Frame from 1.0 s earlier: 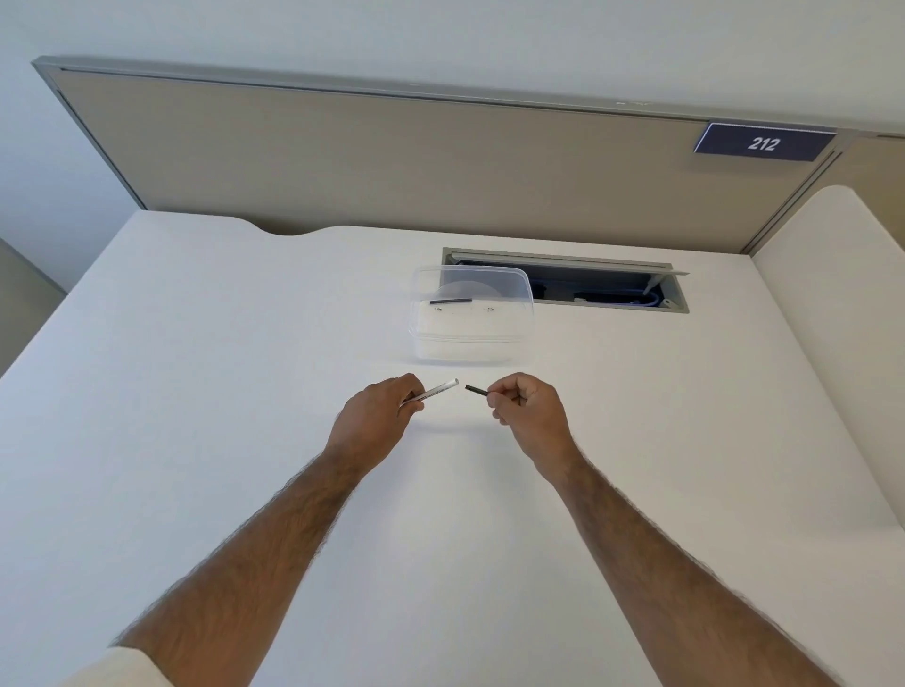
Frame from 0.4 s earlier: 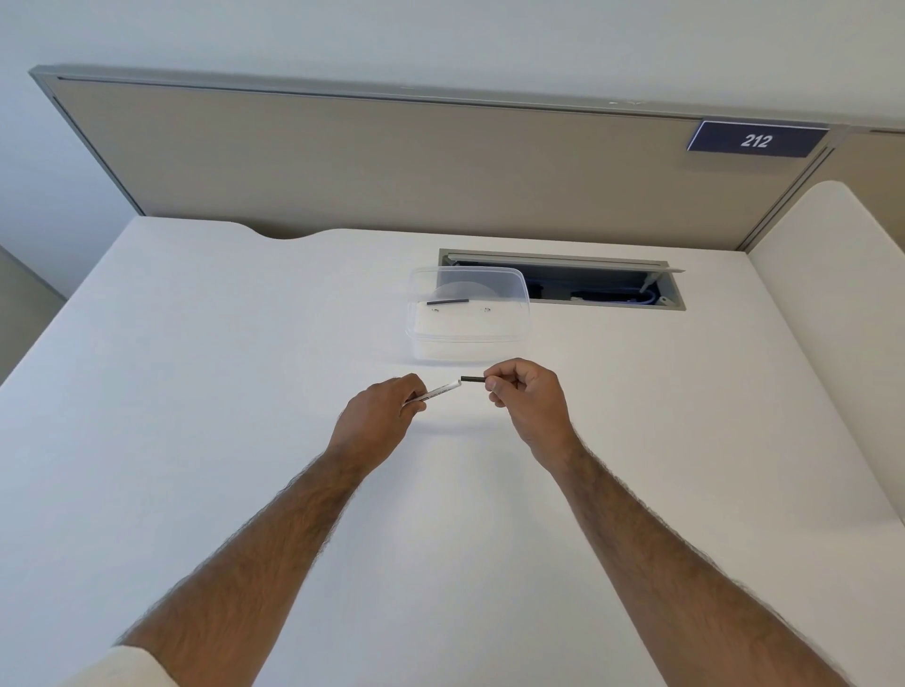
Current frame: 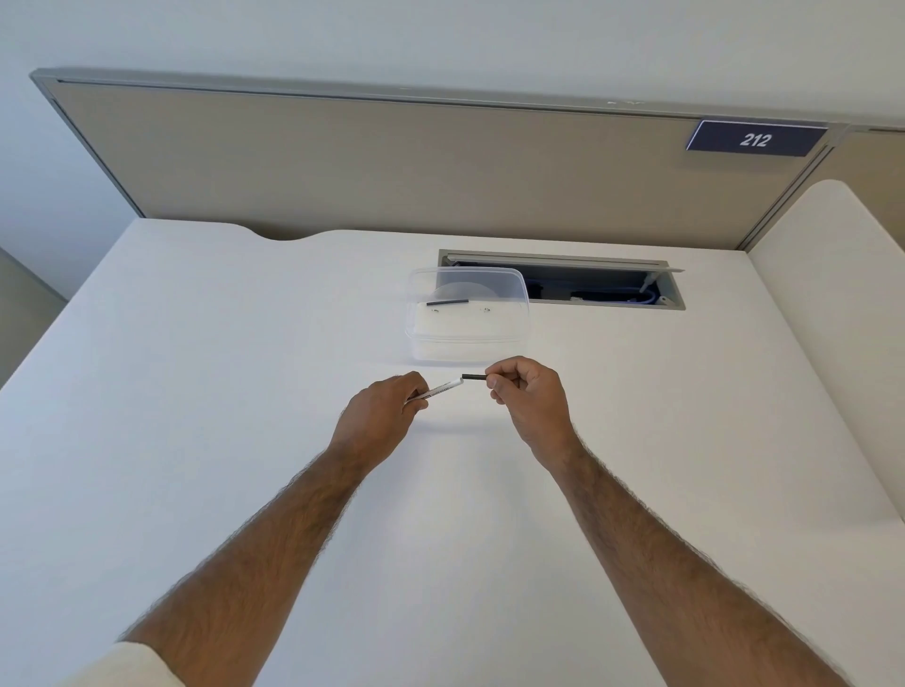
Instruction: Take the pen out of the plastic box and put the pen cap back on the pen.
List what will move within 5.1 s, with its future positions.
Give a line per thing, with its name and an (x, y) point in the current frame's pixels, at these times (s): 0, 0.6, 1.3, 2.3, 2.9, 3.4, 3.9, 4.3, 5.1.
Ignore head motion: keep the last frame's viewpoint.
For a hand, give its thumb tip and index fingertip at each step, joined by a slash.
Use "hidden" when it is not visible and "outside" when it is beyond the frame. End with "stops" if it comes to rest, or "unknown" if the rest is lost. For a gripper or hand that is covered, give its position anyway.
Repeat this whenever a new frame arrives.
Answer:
left hand: (420, 397)/(420, 398) (418, 395)/(418, 396) (421, 389)/(424, 392) (447, 382)/(441, 395) stops
right hand: (495, 383)/(487, 379) (492, 380)/(484, 378) (483, 383)/(478, 375) (488, 384)/(479, 384) (485, 387)/(479, 393) stops

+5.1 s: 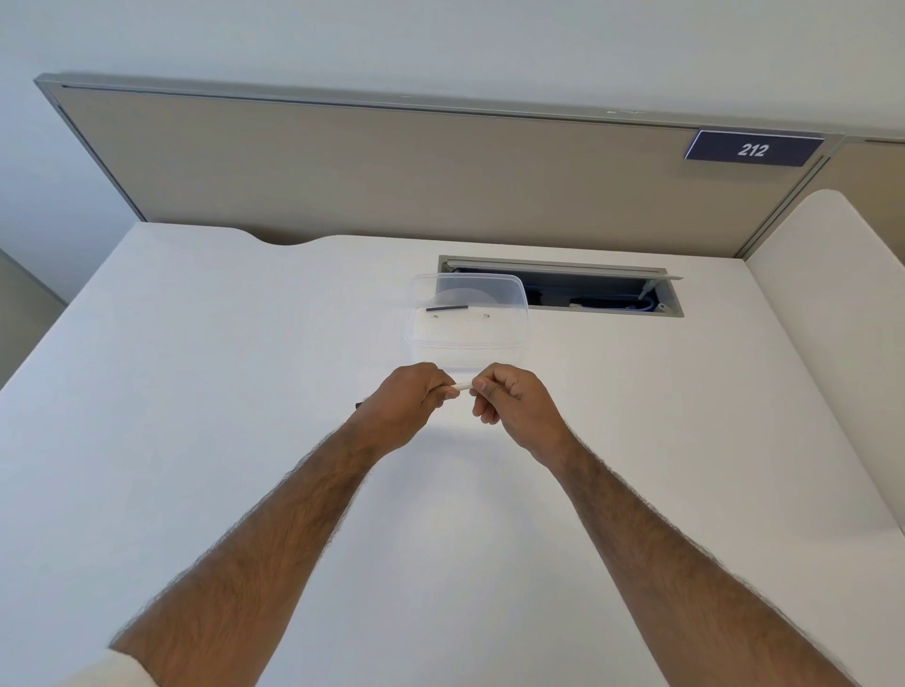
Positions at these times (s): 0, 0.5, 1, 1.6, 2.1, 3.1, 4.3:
white pen with black cap: (416, 395) (415, 397) (418, 394) (422, 391) (429, 390) (426, 404) (453, 425)
left hand: (450, 386)/(445, 401) (452, 389)/(445, 404) (449, 388)/(447, 403) (447, 388)/(437, 395) (438, 388)/(442, 401) (440, 407)/(449, 410) (448, 414)/(450, 419)
right hand: (480, 382)/(476, 399) (477, 384)/(477, 400) (476, 377)/(476, 400) (480, 378)/(482, 405) (488, 377)/(491, 405) (463, 422)/(461, 425) (453, 419)/(457, 421)

